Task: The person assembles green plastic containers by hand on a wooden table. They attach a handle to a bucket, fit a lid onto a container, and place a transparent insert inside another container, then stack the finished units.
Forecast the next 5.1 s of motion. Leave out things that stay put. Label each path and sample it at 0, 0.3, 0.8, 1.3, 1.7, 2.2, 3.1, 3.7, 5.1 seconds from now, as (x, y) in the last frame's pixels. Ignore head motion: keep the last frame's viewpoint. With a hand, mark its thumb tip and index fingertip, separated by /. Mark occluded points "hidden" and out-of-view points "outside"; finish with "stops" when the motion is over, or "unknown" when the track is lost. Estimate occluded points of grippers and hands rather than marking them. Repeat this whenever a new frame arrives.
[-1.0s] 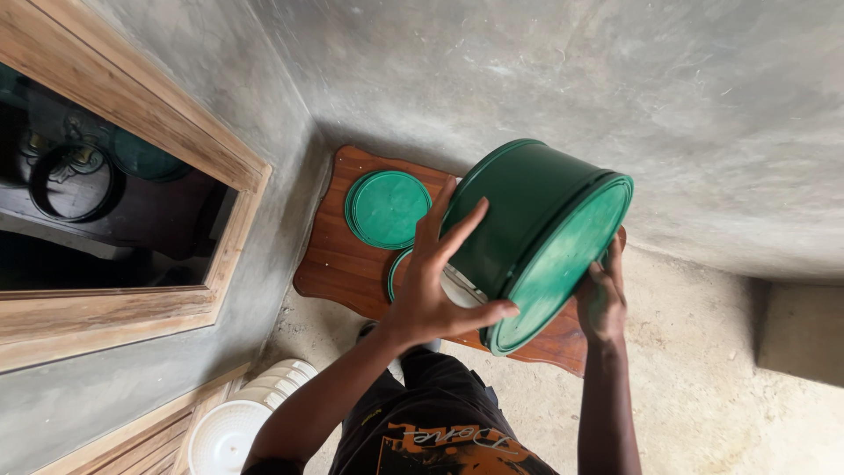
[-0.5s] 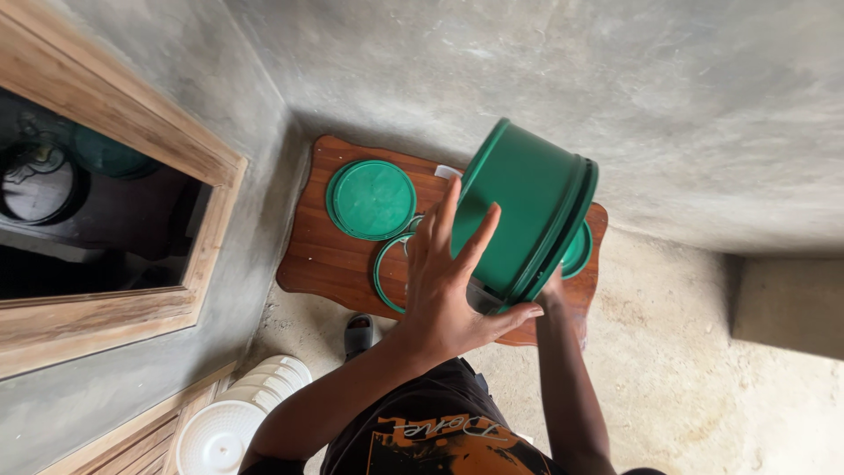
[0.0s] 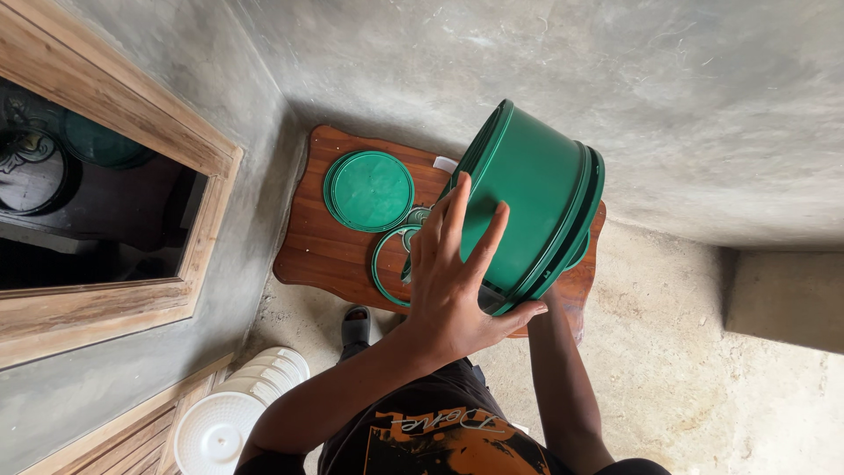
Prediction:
large green container with lid: (525, 208) (529, 208) (531, 204) (521, 202) (519, 201) (451, 196) (428, 191) (420, 184) (444, 246)
left hand: (540, 309)/(505, 207) (540, 311)/(507, 207) (532, 306)/(498, 195) (519, 292)/(480, 180) (520, 283)/(476, 172) (372, 169)/(384, 156) (335, 177)/(359, 182) (323, 169)/(348, 139) (357, 231)/(388, 167)
right hand: (523, 217)/(499, 208) (523, 210)/(495, 200) (542, 223)/(535, 203) (563, 204)/(548, 193) (568, 202)/(540, 187) (535, 196)/(526, 201) (502, 216)/(503, 177) (509, 220)/(515, 198) (526, 212)/(509, 180)

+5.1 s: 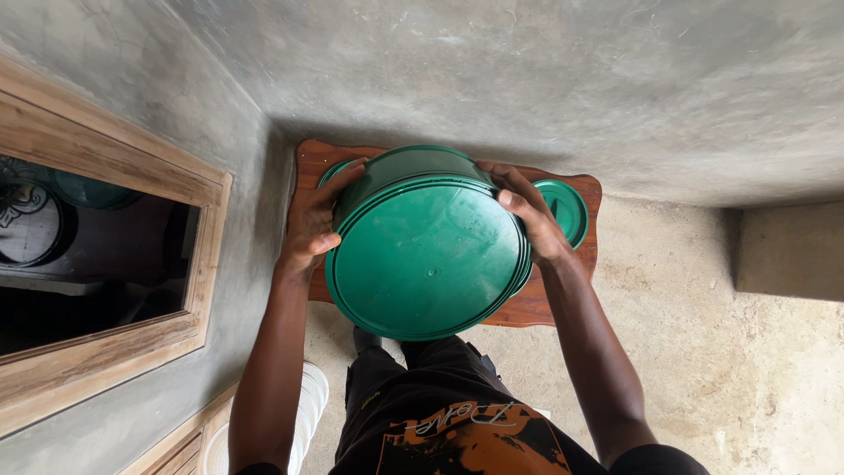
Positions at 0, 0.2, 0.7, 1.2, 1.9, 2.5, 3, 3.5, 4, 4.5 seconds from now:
large green container with lid: (427, 243) (428, 245) (430, 256) (431, 256) (468, 234) (472, 226) (460, 232) (449, 237) (437, 228) (422, 203)
left hand: (336, 239)/(361, 170) (337, 238)/(364, 173) (350, 239)/(377, 176) (352, 238)/(380, 178) (445, 282)/(419, 174) (457, 283)/(434, 186) (432, 267)/(412, 174) (388, 229)/(373, 172) (358, 224)/(354, 182) (339, 189)/(371, 194)
right hand: (504, 199)/(487, 167) (499, 196)/(487, 174) (490, 218)/(479, 174) (492, 215)/(480, 175) (547, 227)/(513, 159) (553, 230)/(516, 158) (522, 225)/(510, 149) (517, 212)/(502, 163) (510, 207)/(499, 169) (492, 185)/(500, 141)

